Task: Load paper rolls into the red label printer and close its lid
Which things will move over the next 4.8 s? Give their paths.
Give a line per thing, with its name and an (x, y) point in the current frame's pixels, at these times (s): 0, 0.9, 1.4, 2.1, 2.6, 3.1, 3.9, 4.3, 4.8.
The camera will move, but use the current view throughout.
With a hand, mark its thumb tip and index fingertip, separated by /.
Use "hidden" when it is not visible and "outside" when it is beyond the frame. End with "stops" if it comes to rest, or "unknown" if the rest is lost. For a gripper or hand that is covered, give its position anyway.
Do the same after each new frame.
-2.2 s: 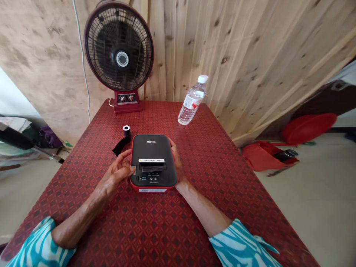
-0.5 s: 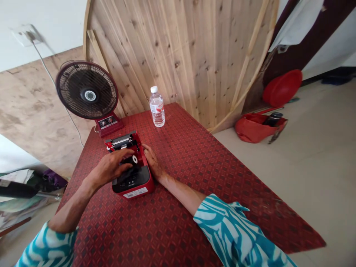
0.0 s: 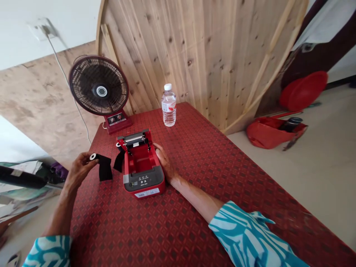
black paper roll with white core: (98, 159) hidden hidden (106, 163) stops
black paper roll with white core: (120, 148) (118, 149) (127, 153) (143, 161) (142, 162) (143, 164) stops
left hand: (100, 159)/(94, 156) (121, 149)/(121, 147) unknown
right hand: (157, 149)/(151, 143) (156, 148)/(151, 143) (156, 149)/(151, 144) (156, 148)/(151, 143) (156, 149)/(151, 143) (157, 149)/(152, 143) (155, 133)/(147, 137) (155, 153)/(152, 153) (156, 154)/(153, 148)

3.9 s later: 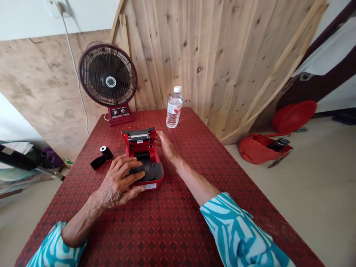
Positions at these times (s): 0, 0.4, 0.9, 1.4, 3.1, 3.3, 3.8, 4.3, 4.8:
black paper roll with white core: (142, 156) (142, 156) (142, 156) (142, 156) (142, 156) (142, 156) (145, 159) (119, 141) (122, 143)
left hand: (143, 186)/(145, 175) (136, 175)/(140, 167) (124, 168)/(135, 162) (124, 163)/(126, 153) (128, 171)/(128, 155) (133, 160)/(138, 155) (145, 162)/(149, 159) (119, 147)/(122, 133) (123, 144)/(123, 140)
right hand: (160, 130)/(150, 133) (157, 149)/(154, 149) (158, 150)/(155, 144) unknown

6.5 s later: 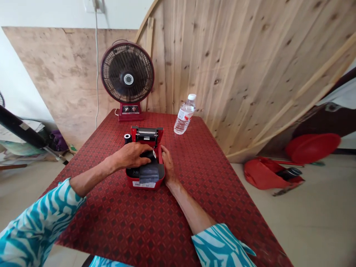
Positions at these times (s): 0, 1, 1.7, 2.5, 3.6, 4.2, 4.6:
left hand: (148, 160)/(153, 153) (145, 160)/(147, 159) (144, 163)/(147, 165) (143, 179)/(147, 176) (133, 154)/(132, 144) (129, 164)/(134, 145) (130, 165)/(134, 146)
right hand: (163, 152)/(159, 146) (163, 152)/(159, 146) (163, 152)/(159, 145) (167, 136)/(158, 132) (163, 152)/(161, 145) (164, 153)/(160, 146) unknown

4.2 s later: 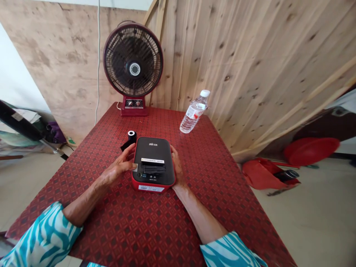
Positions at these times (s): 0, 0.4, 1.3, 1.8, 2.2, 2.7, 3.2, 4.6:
black paper roll with white core: (152, 158) (152, 158) (152, 154) (152, 150) (118, 138) (121, 141) stops
black paper roll with white core: (132, 137) (132, 137) (132, 137) (132, 137) (132, 137) (132, 137) (126, 127) (157, 158)

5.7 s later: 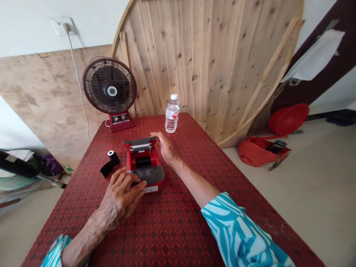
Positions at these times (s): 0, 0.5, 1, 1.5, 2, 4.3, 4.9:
left hand: (140, 189)/(148, 183) (125, 164)/(124, 157) (130, 163)/(127, 154) (127, 170)/(126, 158) (128, 173)/(127, 159) (121, 145)/(117, 139) (109, 155)/(105, 149)
right hand: (160, 133)/(150, 138) (158, 156)/(155, 150) (159, 157)/(155, 149) stops

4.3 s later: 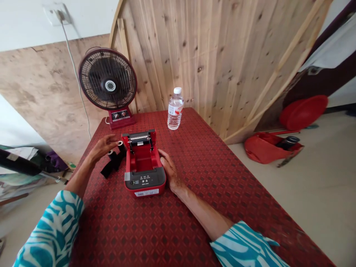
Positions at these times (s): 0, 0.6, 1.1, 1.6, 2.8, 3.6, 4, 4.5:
black paper roll with white core: (113, 156) (104, 155) (135, 159) (140, 159) (143, 164) stops
left hand: (119, 144)/(115, 138) (106, 156)/(103, 148) (142, 167)/(141, 158) (146, 163)/(145, 162) (140, 190)/(145, 182) (125, 165)/(123, 157) (128, 166)/(127, 155) (127, 174)/(128, 157)
right hand: (162, 158)/(156, 150) (161, 157)/(156, 150) (161, 157)/(156, 150) (160, 157)/(155, 149) (162, 142)/(157, 136) (158, 155)/(155, 153) (159, 155)/(155, 146) (160, 155)/(156, 148)

